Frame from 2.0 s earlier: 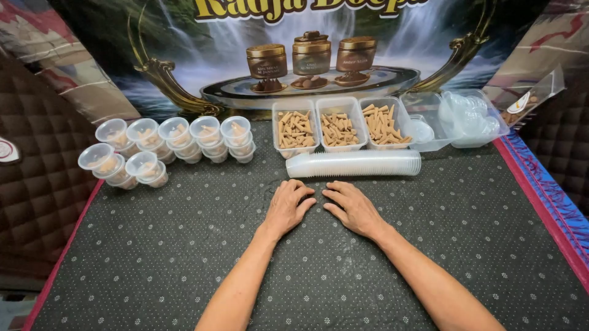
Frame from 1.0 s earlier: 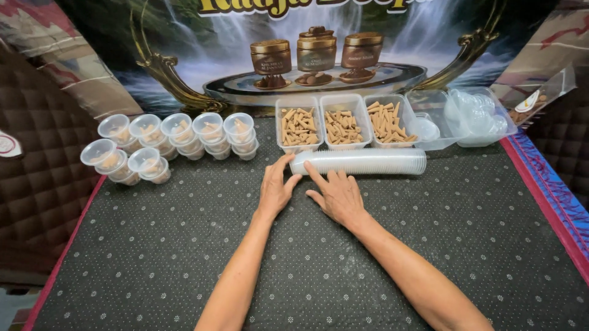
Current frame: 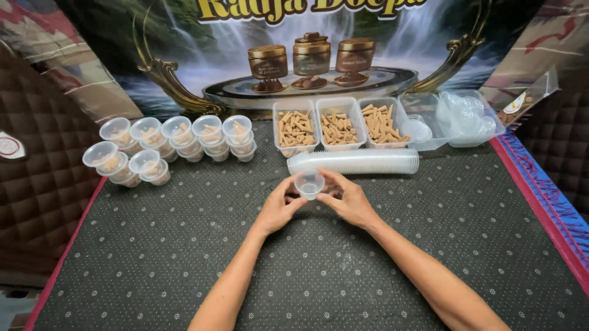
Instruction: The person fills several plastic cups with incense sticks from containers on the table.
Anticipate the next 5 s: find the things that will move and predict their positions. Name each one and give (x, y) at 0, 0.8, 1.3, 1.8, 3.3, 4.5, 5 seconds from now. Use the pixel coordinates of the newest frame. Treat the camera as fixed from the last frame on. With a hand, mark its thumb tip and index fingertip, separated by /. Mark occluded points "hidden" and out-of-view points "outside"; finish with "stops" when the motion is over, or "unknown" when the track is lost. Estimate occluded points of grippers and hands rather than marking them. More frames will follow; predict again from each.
left hand: (308, 200)/(302, 173) (321, 203)/(309, 178) stops
right hand: (316, 197)/(319, 168) (323, 200)/(327, 177) (324, 200)/(326, 178) (324, 200)/(326, 179) (391, 121)/(386, 114) (326, 197)/(328, 175) (326, 197)/(327, 178)

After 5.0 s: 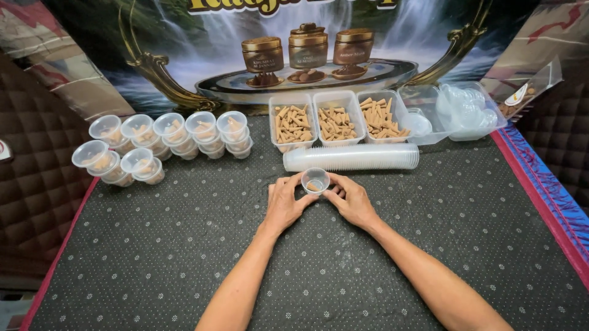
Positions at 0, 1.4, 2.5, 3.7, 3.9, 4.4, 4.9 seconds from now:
right hand: (324, 194)/(325, 174) (380, 111)/(381, 105) (381, 109)/(380, 102) (325, 196)/(327, 167) stops

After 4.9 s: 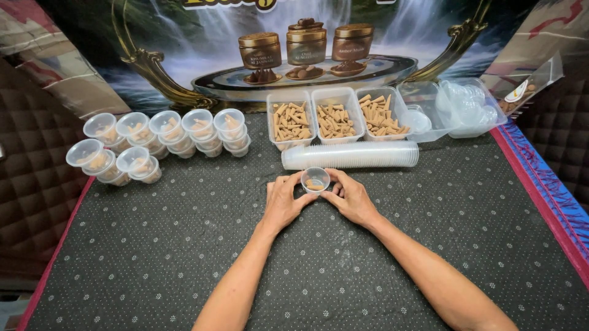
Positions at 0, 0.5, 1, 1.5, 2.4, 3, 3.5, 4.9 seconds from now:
pinch of tan incense cones: hidden hidden hidden hidden (329, 123) (318, 182) stops
right hand: (322, 196)/(324, 170) (321, 195)/(324, 170) (339, 137)/(338, 126) (331, 127)/(329, 124) (327, 128)/(331, 123) (335, 176)/(332, 173) (334, 188)/(326, 172) (322, 193)/(323, 177)

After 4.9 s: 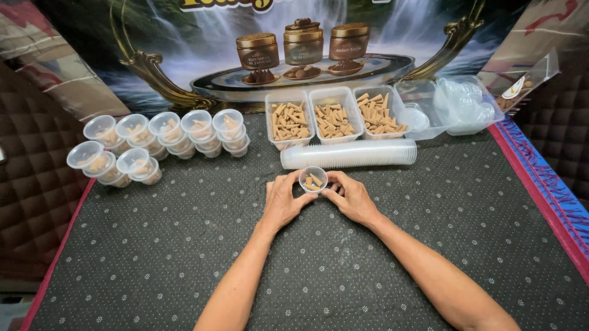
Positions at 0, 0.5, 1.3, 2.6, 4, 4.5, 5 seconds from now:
small clear plastic cup: (313, 180) (312, 180) (296, 180) (307, 183) (312, 181) stops
left hand: (317, 199)/(304, 173) (318, 198)/(304, 174) (302, 197)/(287, 174) (308, 201)/(299, 174) stops
right hand: (322, 192)/(323, 176) (324, 193)/(323, 177) (284, 136)/(282, 126) (330, 175)/(321, 168) (320, 194)/(320, 174) (320, 194)/(321, 174) (332, 186)/(328, 174)

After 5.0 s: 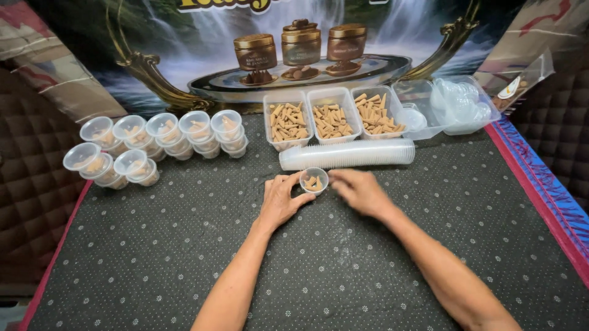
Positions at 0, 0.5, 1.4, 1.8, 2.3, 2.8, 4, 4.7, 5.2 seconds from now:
right hand: (333, 185)/(329, 173) (414, 115)/(416, 106) (409, 109)/(410, 109) (413, 112)/(416, 111) (418, 106)/(421, 84) (417, 107)/(421, 91) (415, 104)/(421, 98) (420, 106)/(419, 96) (419, 107)/(417, 90)

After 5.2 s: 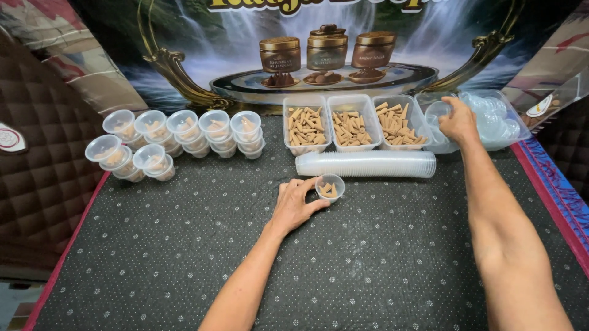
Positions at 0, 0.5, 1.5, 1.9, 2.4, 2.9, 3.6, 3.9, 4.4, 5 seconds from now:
round clear plastic lid: (438, 114) (438, 121) (438, 119) (438, 120) (436, 122) (434, 117) (361, 168) (336, 187) (336, 197) (336, 196)
left hand: (328, 207)/(319, 182) (328, 207)/(319, 182) (327, 206)/(318, 182) (327, 207)/(318, 182) (327, 207)/(318, 182) (326, 208)/(318, 183) (333, 202)/(326, 175) (326, 189)/(330, 182) stops
right hand: (441, 119)/(440, 101) (445, 117)/(443, 100) (442, 114)/(446, 105) (440, 115)/(442, 108) (441, 117)/(444, 110) (446, 115)/(443, 110) (378, 166)/(372, 157) (351, 173)/(340, 182) (345, 187)/(343, 184) (340, 188)/(337, 182)

